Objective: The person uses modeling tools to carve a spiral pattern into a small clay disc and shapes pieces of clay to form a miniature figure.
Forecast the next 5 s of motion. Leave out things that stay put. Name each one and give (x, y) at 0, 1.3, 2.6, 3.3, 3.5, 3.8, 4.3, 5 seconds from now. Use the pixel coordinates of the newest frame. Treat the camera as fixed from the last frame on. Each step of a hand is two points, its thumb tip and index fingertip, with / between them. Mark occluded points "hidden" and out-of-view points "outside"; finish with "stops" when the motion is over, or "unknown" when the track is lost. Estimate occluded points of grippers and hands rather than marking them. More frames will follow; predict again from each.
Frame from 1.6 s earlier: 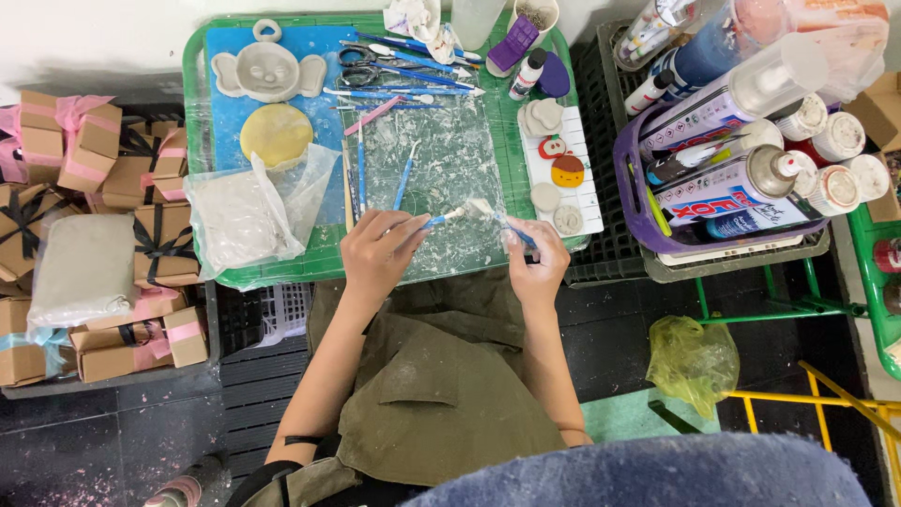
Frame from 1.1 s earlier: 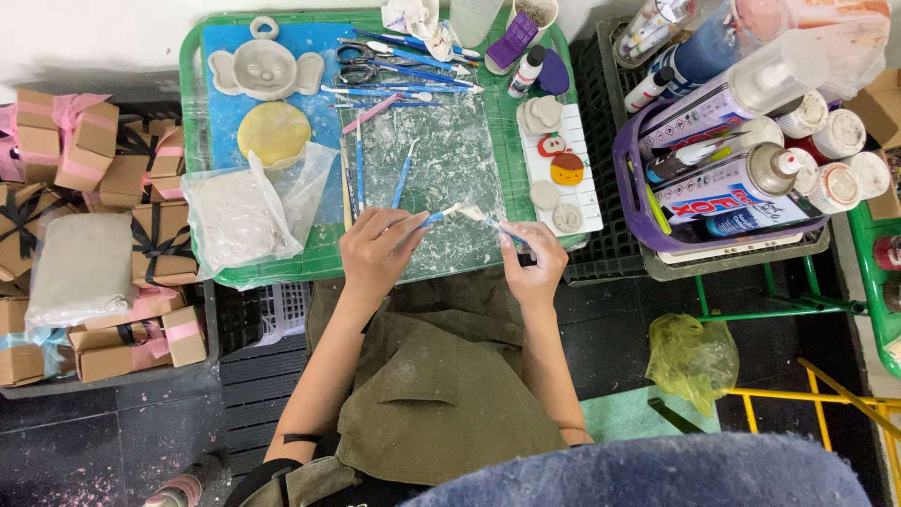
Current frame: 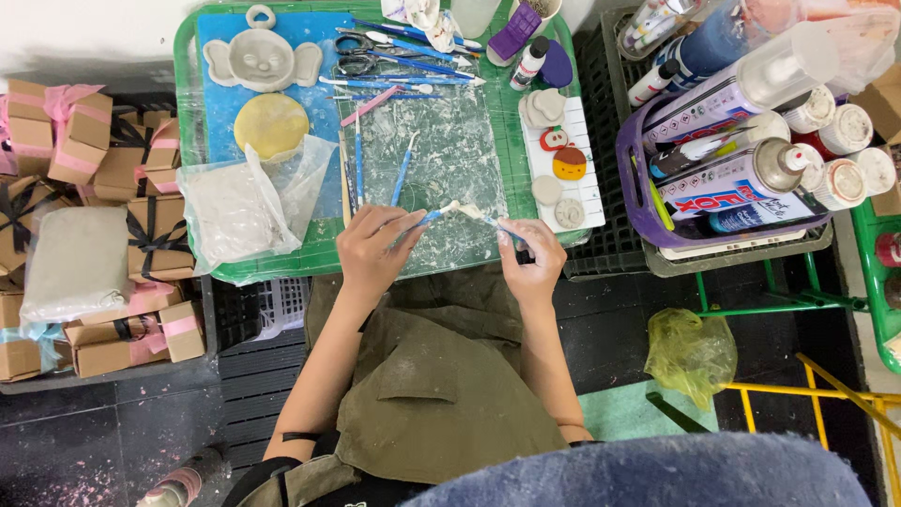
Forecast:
blue modeling tool with white blade tips: (500, 227) (479, 198) (479, 244) (491, 230) (492, 233) (489, 223) (493, 216) (477, 202)
blue modeling tool with white tip: (427, 218) (374, 147) (373, 150) (373, 150) (373, 150) (373, 150) (373, 150) (347, 139)
blue modeling tool with small clay-coated tip: (403, 170) (403, 170) (403, 170) (403, 170) (403, 170) (403, 170) (403, 170) (340, 169)
thin blue modeling tool: (359, 165) (359, 165) (359, 165) (359, 165) (359, 165) (359, 165) (359, 165) (336, 150)
thin wooden sculpting tool: (345, 183) (345, 183) (345, 183) (345, 183) (345, 183) (345, 183) (345, 183) (319, 157)
left hand: (423, 224)/(420, 214) (387, 197)/(381, 178) (385, 194)/(380, 173) (385, 197)/(379, 174) (385, 197)/(379, 174) (385, 199)/(379, 175) (384, 200)/(379, 177) (342, 197)/(339, 170)
right hand: (502, 231)/(504, 220) (478, 196)/(474, 192) (481, 246)/(478, 243) (495, 235)/(494, 227) (499, 236)/(493, 228) (493, 228)/(489, 222) (501, 223)/(494, 216) (484, 215)/(483, 201)

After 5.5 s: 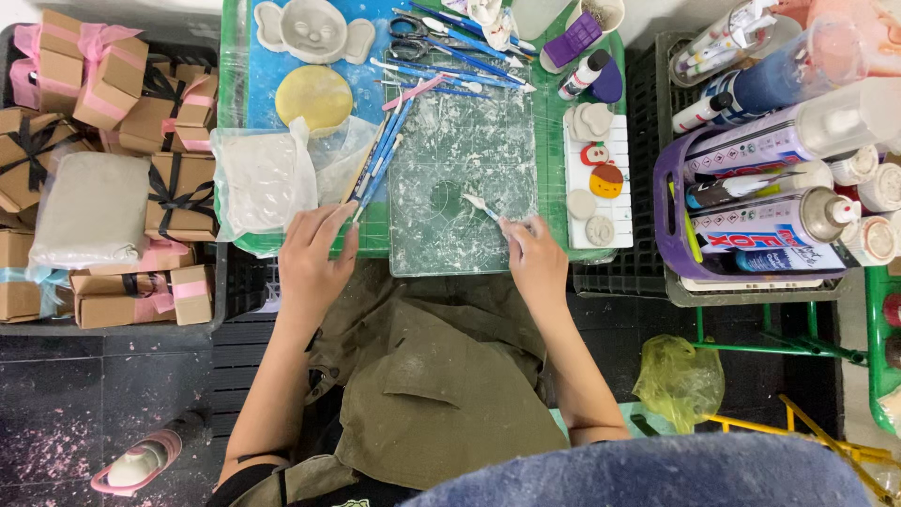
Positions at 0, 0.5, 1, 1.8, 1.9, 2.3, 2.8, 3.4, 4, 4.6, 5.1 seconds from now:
blue modeling tool with white blade tips: (498, 218) (499, 225) (511, 209) (515, 226) (512, 224) (515, 227) (513, 214) (512, 233) (509, 162) (485, 161) (485, 161)
open plastic bag of clay: (277, 179) (277, 179) (277, 179) (277, 179) (277, 179) (277, 179) (277, 179) (277, 179) (277, 179) (251, 169) (260, 172)
left hand: (354, 226)/(352, 205) (418, 234)/(413, 210) (412, 233)/(415, 213) (411, 232)/(417, 214) (410, 232)/(416, 213) (409, 228)/(414, 211) (409, 227)/(415, 212) (410, 227)/(414, 211) (387, 230)/(394, 206) (278, 177)/(255, 166) (285, 169)/(240, 151)
right hand: (510, 235)/(501, 222) (515, 248)/(506, 231) (525, 224)/(520, 213) (520, 237)/(517, 220) (519, 229)/(515, 219) (525, 236)/(519, 225) (515, 223)/(513, 216) (520, 257)/(512, 233) (511, 170)/(515, 157) (544, 244)/(548, 234) (511, 243)/(510, 241)

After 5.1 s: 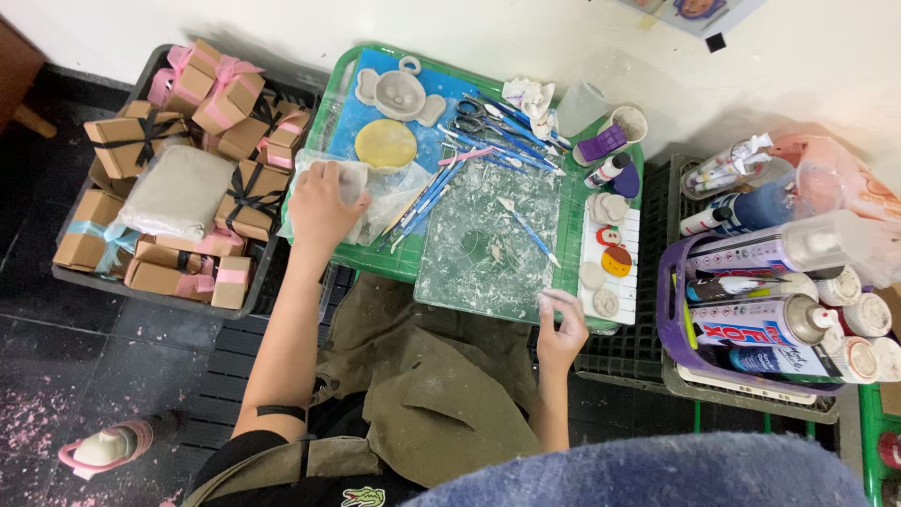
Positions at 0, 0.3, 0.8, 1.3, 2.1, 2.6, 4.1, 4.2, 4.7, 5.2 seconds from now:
blue modeling tool with white blade tips: (528, 230) (528, 230) (528, 230) (533, 241) (479, 221) (421, 198) (390, 230) (389, 235) (389, 258) (391, 264)
open plastic bag of clay: (349, 196) (356, 200) (357, 203) (364, 207) (363, 204) (352, 205) (339, 210) stops
left hand: (366, 199)/(338, 176) (348, 195)/(334, 180) (347, 193)/(339, 181) (355, 196)/(347, 167) (358, 181)/(344, 177) (347, 177)/(336, 180) stops
right hand: (541, 303)/(540, 301) (562, 295)/(556, 299) (547, 280)/(542, 274) (550, 268)/(548, 260) (477, 222)/(476, 197) (402, 198)/(397, 197) (366, 215)/(368, 201) (367, 220)/(367, 205) (367, 237)/(366, 232) (370, 250)/(370, 242)

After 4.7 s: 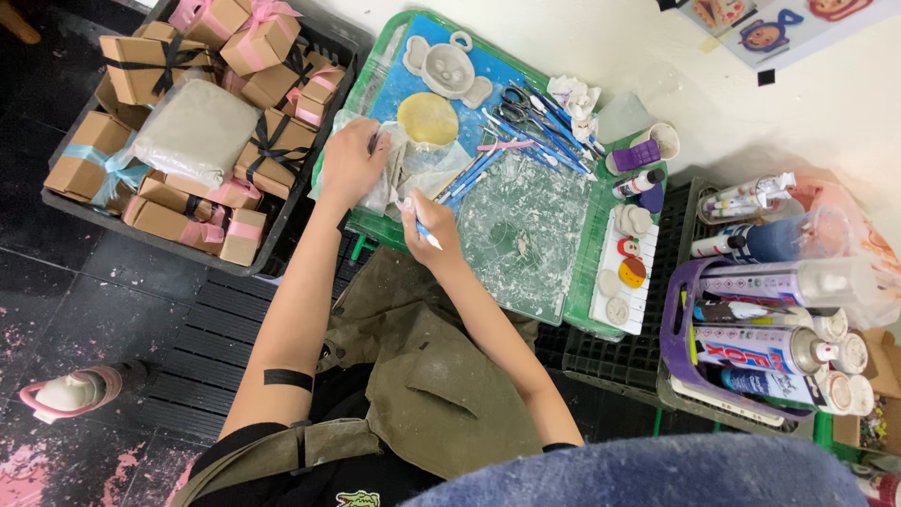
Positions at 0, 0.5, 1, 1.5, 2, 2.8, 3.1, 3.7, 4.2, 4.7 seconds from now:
blue modeling tool with white blade tips: (420, 228) (422, 235) (438, 190) (394, 211) (404, 221) (447, 205) (457, 179) (450, 147) (416, 133) (435, 192)
right hand: (406, 203)/(407, 198) (409, 217)/(409, 209) (427, 165)/(422, 175) (390, 193)/(397, 185) (398, 204)/(404, 199) (436, 189)/(429, 201) (444, 182)/(444, 176) (436, 149)/(434, 157) (402, 142)/(412, 140) (421, 190)/(425, 173)

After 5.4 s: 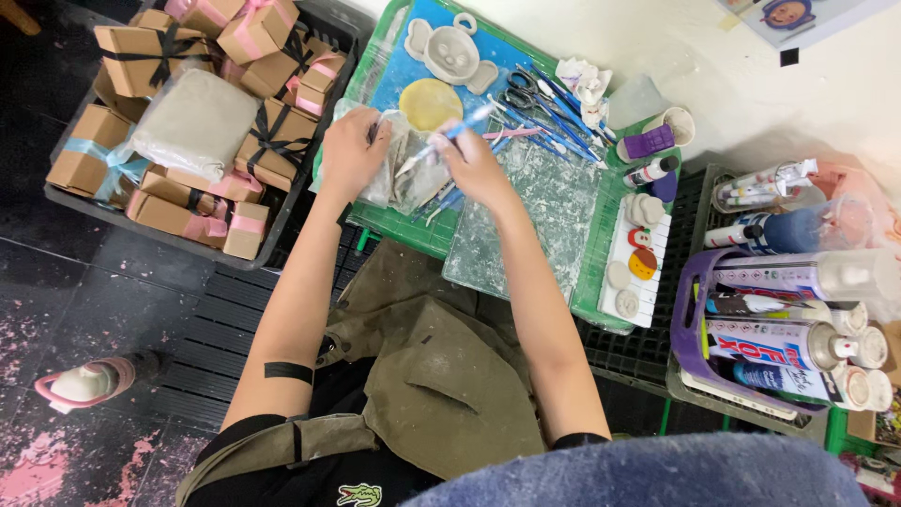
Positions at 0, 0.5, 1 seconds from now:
blue modeling tool with white blade tips: (446, 137) (417, 124) (435, 154)
right hand: (443, 138)/(441, 142) (407, 142)/(409, 143) (423, 161)/(424, 165)

